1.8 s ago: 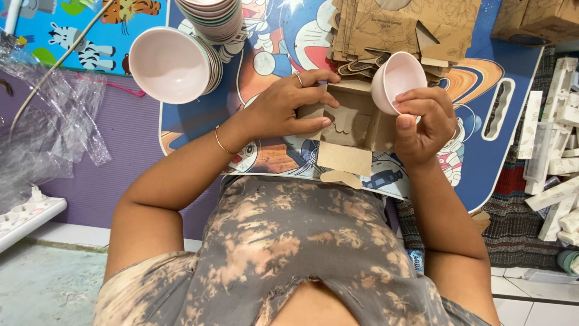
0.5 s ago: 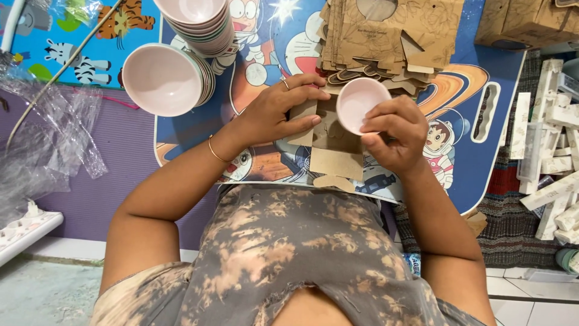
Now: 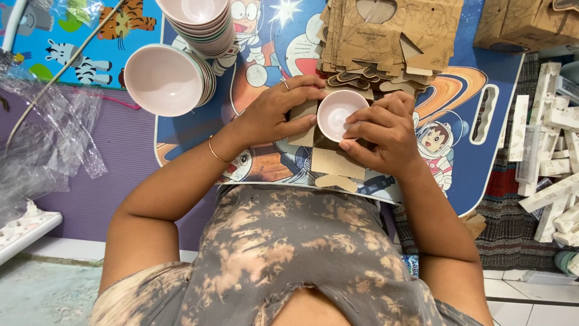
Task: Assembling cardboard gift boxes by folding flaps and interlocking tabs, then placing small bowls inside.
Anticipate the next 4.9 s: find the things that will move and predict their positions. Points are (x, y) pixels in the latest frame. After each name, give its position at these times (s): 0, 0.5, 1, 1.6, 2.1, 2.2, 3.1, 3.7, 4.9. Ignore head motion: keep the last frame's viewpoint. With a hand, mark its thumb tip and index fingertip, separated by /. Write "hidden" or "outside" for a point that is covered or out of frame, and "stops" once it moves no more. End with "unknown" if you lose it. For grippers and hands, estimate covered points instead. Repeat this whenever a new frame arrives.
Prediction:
small pink bowl: (343, 116) (343, 120) (341, 120) (340, 124) (342, 124) (342, 125) (341, 125) (347, 127) (337, 129)
right hand: (340, 142)/(346, 136) (341, 143)/(350, 139) (340, 142)/(350, 137) (338, 139)/(354, 138) (351, 121)/(350, 121) (347, 121)/(344, 120) (342, 126)/(336, 118) (346, 143)/(336, 129) (331, 153)/(335, 131)

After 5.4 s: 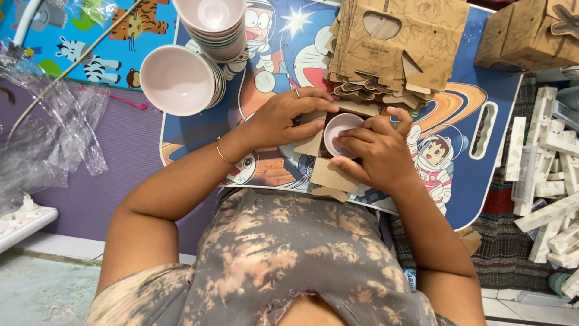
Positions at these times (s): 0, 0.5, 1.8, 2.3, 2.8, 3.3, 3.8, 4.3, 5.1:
left hand: (324, 123)/(337, 110) (320, 118)/(331, 87) (309, 123)/(320, 72) (314, 128)/(328, 88) (318, 125)/(339, 102) (326, 143)/(340, 124) stops
right hand: (330, 160)/(338, 142) (390, 112)/(383, 112) (396, 107)/(404, 100) (378, 127)/(378, 116) (362, 128)/(361, 115) (363, 128)/(360, 115) (358, 132)/(354, 124) (359, 134)/(355, 127) (360, 132)/(357, 122)

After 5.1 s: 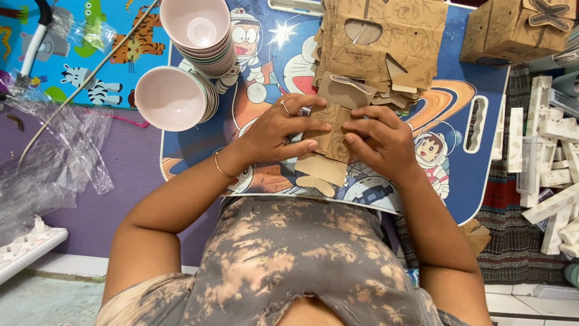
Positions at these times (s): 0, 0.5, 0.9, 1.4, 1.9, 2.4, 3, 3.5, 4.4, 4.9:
left hand: (315, 146)/(328, 130) (318, 145)/(327, 128) (316, 143)/(328, 116) (317, 142)/(327, 123) (316, 142)/(329, 123) (309, 162)/(323, 130) (315, 155)/(327, 128) (317, 154)/(326, 141) (323, 150)/(317, 144) (309, 124)/(307, 124)
right hand: (349, 133)/(346, 124) (349, 132)/(347, 124) (350, 133)/(347, 124) (342, 136)/(339, 126) (352, 128)/(351, 117) (369, 115)/(396, 78) (344, 138)/(371, 97) (351, 127)/(356, 115) (337, 142)/(334, 138) (345, 136)/(347, 128)

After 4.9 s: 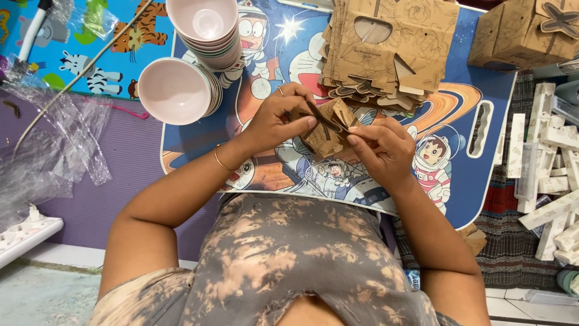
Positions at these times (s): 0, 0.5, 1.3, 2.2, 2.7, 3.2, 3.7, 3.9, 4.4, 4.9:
brown cardboard gift box: (327, 129) (323, 125) (324, 132) (330, 144) (332, 146) (335, 146) (336, 149) stops
left hand: (314, 122)/(312, 122) (308, 108)/(308, 111) (316, 119)/(310, 121) (324, 138)/(320, 130) (328, 146)/(339, 133) (334, 149)/(330, 150) (333, 148)/(326, 149) (333, 149)/(327, 146) (329, 149)/(330, 146) (331, 150)/(331, 150)
right hand: (351, 136)/(353, 128) (352, 137)/(353, 129) (344, 144)/(345, 137) (347, 140)/(348, 134) (342, 145)/(351, 143) stops

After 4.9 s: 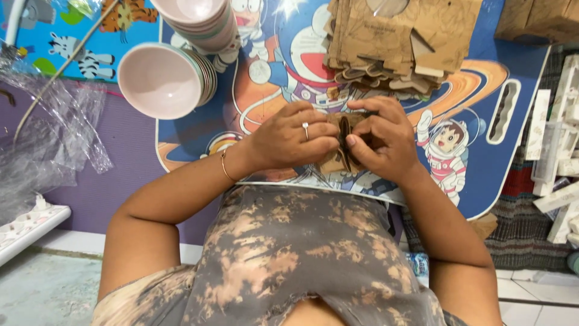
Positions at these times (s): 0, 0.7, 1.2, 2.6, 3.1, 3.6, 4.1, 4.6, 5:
brown cardboard gift box: (342, 143) (337, 145) (335, 147) (337, 149) (336, 148) (335, 147) (335, 149) (344, 125) (342, 124)
left hand: (335, 143)/(334, 142) (333, 129)/(332, 130) (334, 128)/(331, 128) (333, 139)/(332, 142) (330, 137)/(339, 118) (329, 144)/(332, 129) (329, 137)/(331, 132) (326, 171)/(340, 92) (331, 159)/(338, 113)
right hand: (349, 135)/(357, 136) (345, 141)/(355, 143) (349, 142)/(358, 148) (344, 148)/(346, 148) (352, 139)/(349, 130) (348, 141)/(346, 130) (336, 171)/(336, 120) (342, 160)/(358, 95) (341, 159)/(363, 98)

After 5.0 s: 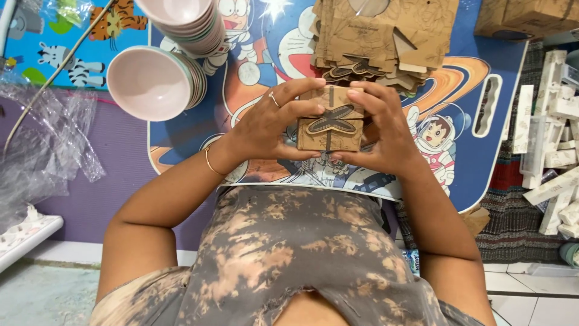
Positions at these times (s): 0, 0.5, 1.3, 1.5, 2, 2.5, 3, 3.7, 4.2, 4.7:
brown cardboard gift box: (330, 120) (333, 119) (332, 117) (332, 118) (331, 117) (325, 120) (330, 115) (390, 97) (497, 71) (487, 76)
left hand: (321, 155)/(326, 110) (324, 153)/(324, 111) (324, 151)/(328, 120) (325, 151)/(325, 121) (324, 151)/(324, 121) (325, 152)/(328, 119) (325, 147)/(328, 94) (320, 152)/(319, 98) (317, 133)/(319, 95) (317, 131)/(322, 95)
right hand: (332, 155)/(349, 94) (333, 152)/(356, 107) (333, 152)/(348, 112) (332, 150)/(347, 110) (333, 148)/(347, 109) (329, 158)/(337, 111) (334, 145)/(352, 103) (397, 147)/(425, 88) (510, 87)/(541, 57) (484, 114)/(510, 68)

